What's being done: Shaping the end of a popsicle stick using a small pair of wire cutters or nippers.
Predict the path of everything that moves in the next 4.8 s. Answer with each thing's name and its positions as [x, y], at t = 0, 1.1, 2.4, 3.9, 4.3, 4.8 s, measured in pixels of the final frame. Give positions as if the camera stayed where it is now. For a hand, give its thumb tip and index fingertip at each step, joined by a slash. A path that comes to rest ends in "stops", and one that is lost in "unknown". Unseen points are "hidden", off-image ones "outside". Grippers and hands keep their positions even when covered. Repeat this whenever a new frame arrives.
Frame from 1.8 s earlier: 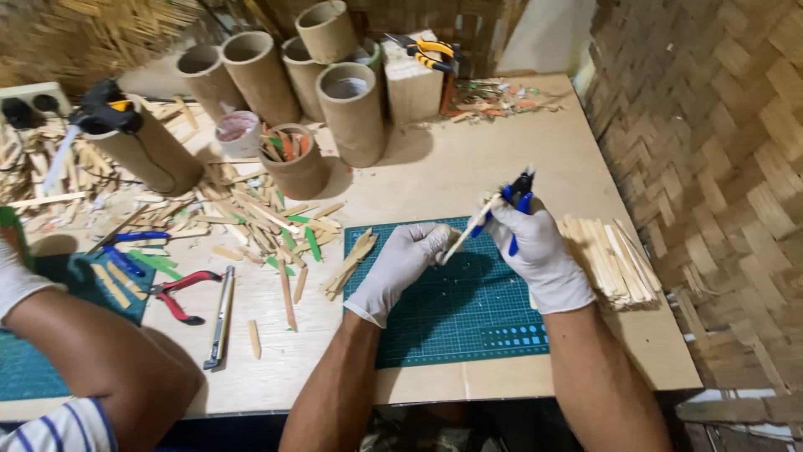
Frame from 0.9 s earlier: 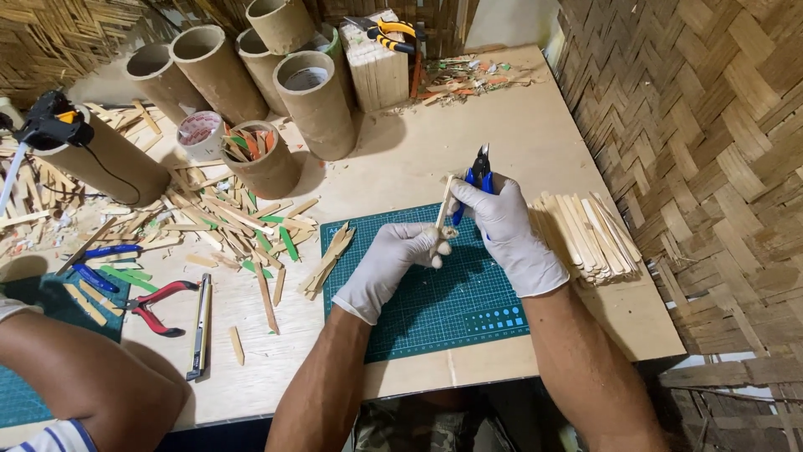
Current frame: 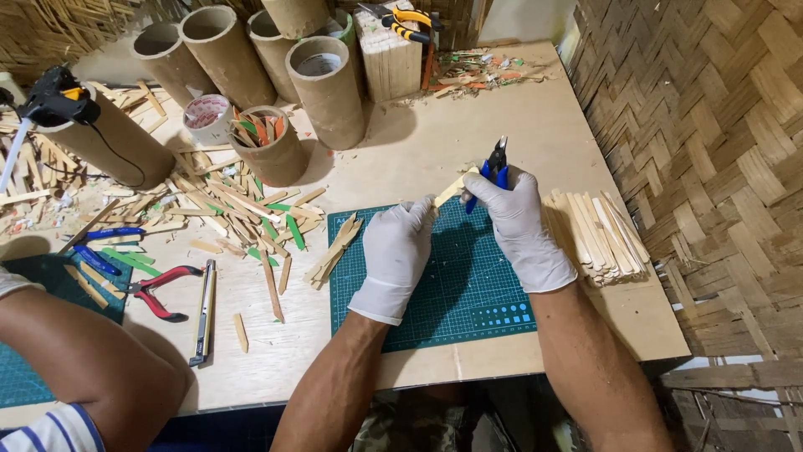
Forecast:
blue-handled wire cutters: [494, 168] [493, 171] [490, 170] [472, 179] [439, 207] [443, 210]
wooden popsicle stick: [450, 191] [453, 202] [450, 182] [424, 163] stops
left hand: [431, 209]/[432, 201] [445, 222]/[448, 219] [440, 208]/[442, 205] [420, 196]/[423, 194] stops
right hand: [458, 174]/[467, 177] [456, 179]/[467, 181] [457, 182]/[465, 173] [441, 190]/[449, 203] [423, 209]/[433, 229] [430, 209]/[435, 228]

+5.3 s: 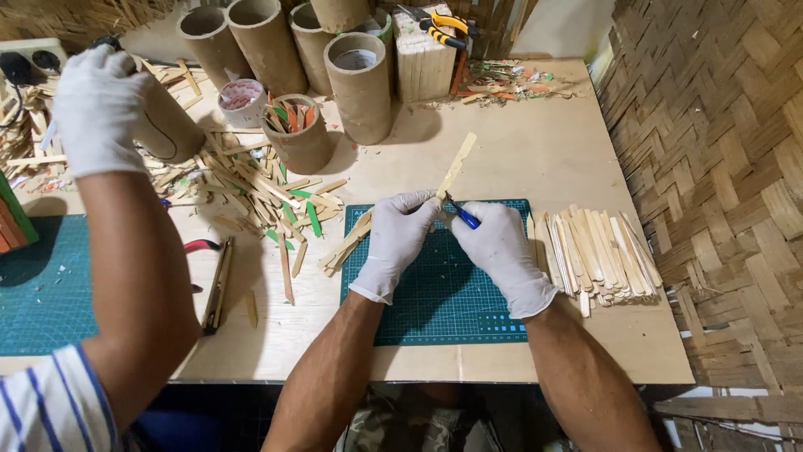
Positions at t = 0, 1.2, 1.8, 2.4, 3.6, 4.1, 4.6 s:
blue-handled wire cutters: [463, 215] [525, 177] [533, 177] [489, 199] [508, 182] [493, 186] [463, 210]
wooden popsicle stick: [454, 169] [467, 183] [470, 188] [436, 187] [472, 191] [452, 179] [446, 177]
left hand: [443, 204]/[442, 192] [447, 211]/[448, 202] [454, 209]/[451, 186] [457, 193]/[453, 192] [461, 212]/[465, 212] [443, 200]/[446, 205] [439, 195]/[444, 197]
right hand: [450, 208]/[466, 236] [494, 178]/[508, 194] [498, 172]/[507, 178] [455, 183]/[457, 194] [477, 180]/[482, 185] [469, 182]/[471, 200] [451, 206]/[459, 226]

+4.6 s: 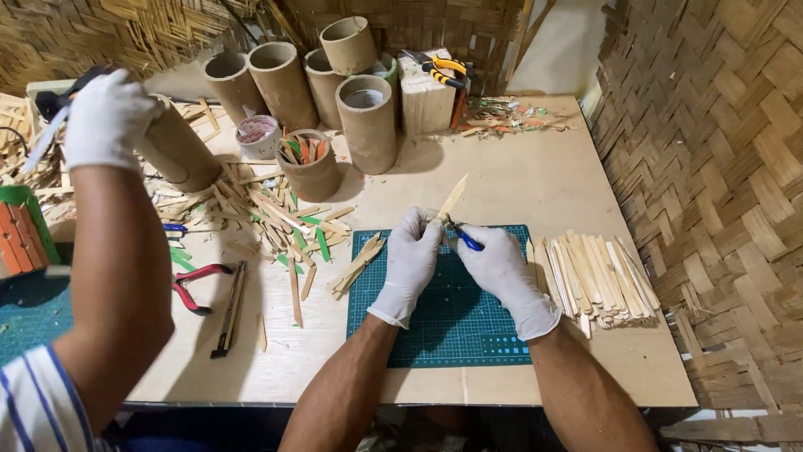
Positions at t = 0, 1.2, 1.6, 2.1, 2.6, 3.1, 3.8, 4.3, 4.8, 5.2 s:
blue-handled wire cutters: [464, 236] [463, 237] [488, 232] [509, 214] [505, 218] [476, 245] [471, 241] stops
wooden popsicle stick: [448, 205] [450, 204] [449, 206] [458, 221] [452, 220] [429, 212] [441, 217] stops
left hand: [441, 221]/[446, 224] [442, 228]/[445, 230] [439, 227]/[441, 228] [455, 231]/[453, 222] [454, 221]/[454, 220] [431, 212]/[429, 208] [441, 216]/[438, 215] [438, 218]/[435, 217] stops
right hand: [453, 232]/[461, 251] [455, 230]/[465, 254] [462, 245]/[472, 255] [479, 206]/[489, 213] [477, 206]/[484, 213] [451, 249]/[456, 232] [457, 249]/[458, 245] [458, 248]/[461, 247] [457, 243]/[464, 255] [452, 240]/[465, 257]

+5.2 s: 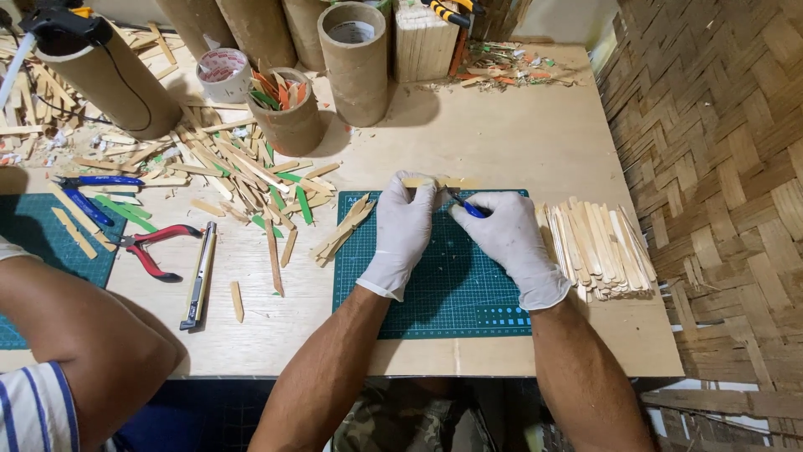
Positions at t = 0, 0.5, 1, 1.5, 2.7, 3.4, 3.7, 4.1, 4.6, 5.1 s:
blue-handled wire cutters: [468, 207] [470, 207] [476, 218] [507, 181] [511, 197] [493, 210] [495, 210] [497, 192] [469, 202] [467, 202]
wooden popsicle stick: [439, 182] [442, 184] [432, 174] [446, 182] [454, 175] [437, 221] [443, 217] [434, 175] [436, 171] [444, 172]
left hand: [433, 183]/[430, 184] [436, 185]/[433, 186] [425, 172]/[424, 174] [434, 179]/[432, 180] [409, 153]/[428, 158] [449, 216]/[445, 231] [447, 211]/[439, 226] [434, 178]/[432, 191] [434, 177]/[438, 192] [438, 176]/[444, 190]
right hand: [449, 205]/[462, 224] [454, 204]/[472, 230] [459, 228]/[459, 217] [473, 184]/[483, 188] [477, 180]/[484, 185] [465, 201]/[463, 205] [469, 198]/[464, 203] [471, 185]/[478, 159] [457, 201]/[458, 188] [458, 200]/[455, 199]

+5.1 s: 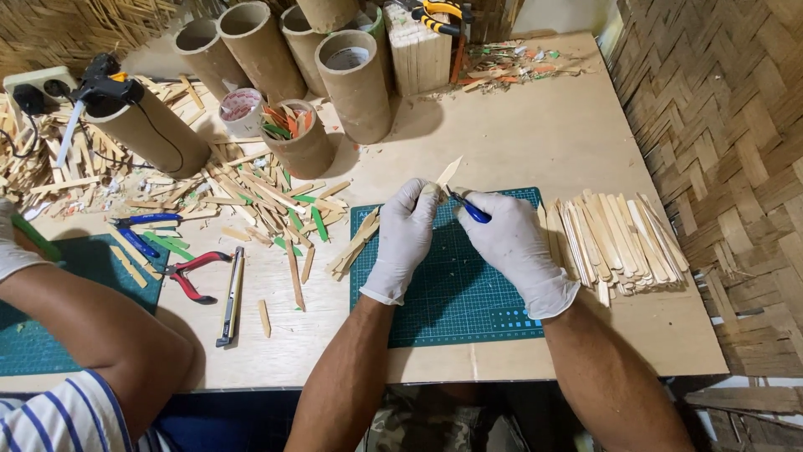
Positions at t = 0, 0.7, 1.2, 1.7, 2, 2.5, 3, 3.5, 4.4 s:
blue-handled wire cutters: [469, 207] [467, 210] [465, 212] [461, 212] [463, 207] [506, 176] [510, 176] [521, 173] [468, 204]
wooden popsicle stick: [442, 181] [440, 181] [441, 184] [439, 185] [438, 180] [467, 190] [469, 197] [475, 202] [433, 179]
left hand: [437, 185]/[444, 198] [435, 189]/[440, 202] [437, 193]/[441, 204] [435, 194]/[439, 209] [432, 190]/[439, 204] [456, 202]/[455, 219] [462, 200]/[469, 219] [473, 214]/[471, 204] [434, 184]/[434, 179]
right hand: [460, 206]/[458, 206] [456, 206]/[456, 208] [457, 203]/[465, 225] [454, 204]/[471, 232] [455, 201]/[467, 226] [469, 174]/[476, 176] [474, 177]/[482, 182] [479, 178]/[498, 183] [444, 200]/[456, 199]

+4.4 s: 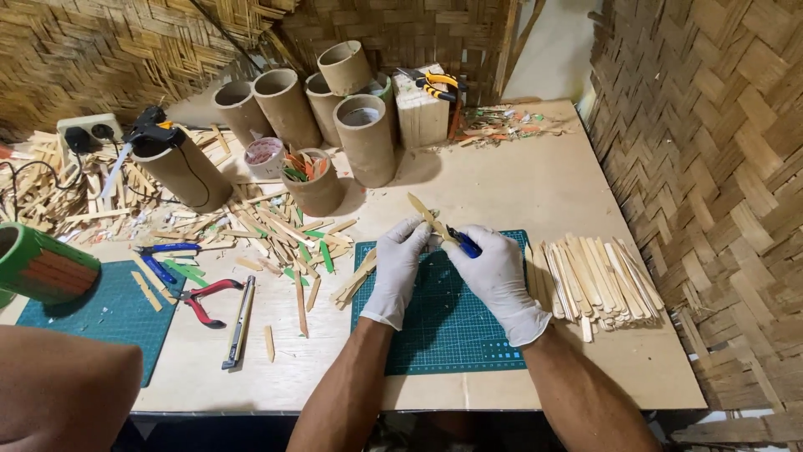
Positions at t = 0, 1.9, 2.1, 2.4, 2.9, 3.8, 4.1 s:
blue-handled wire cutters: [463, 242] hidden outside outside [626, 342] [614, 262] [611, 264]
left hand: [433, 224]/[433, 219] [364, 268]/[350, 267] [351, 267]/[345, 272] [346, 267]/[335, 271] [441, 245]/[438, 242] [455, 255]/[456, 252] [457, 259]/[461, 248]

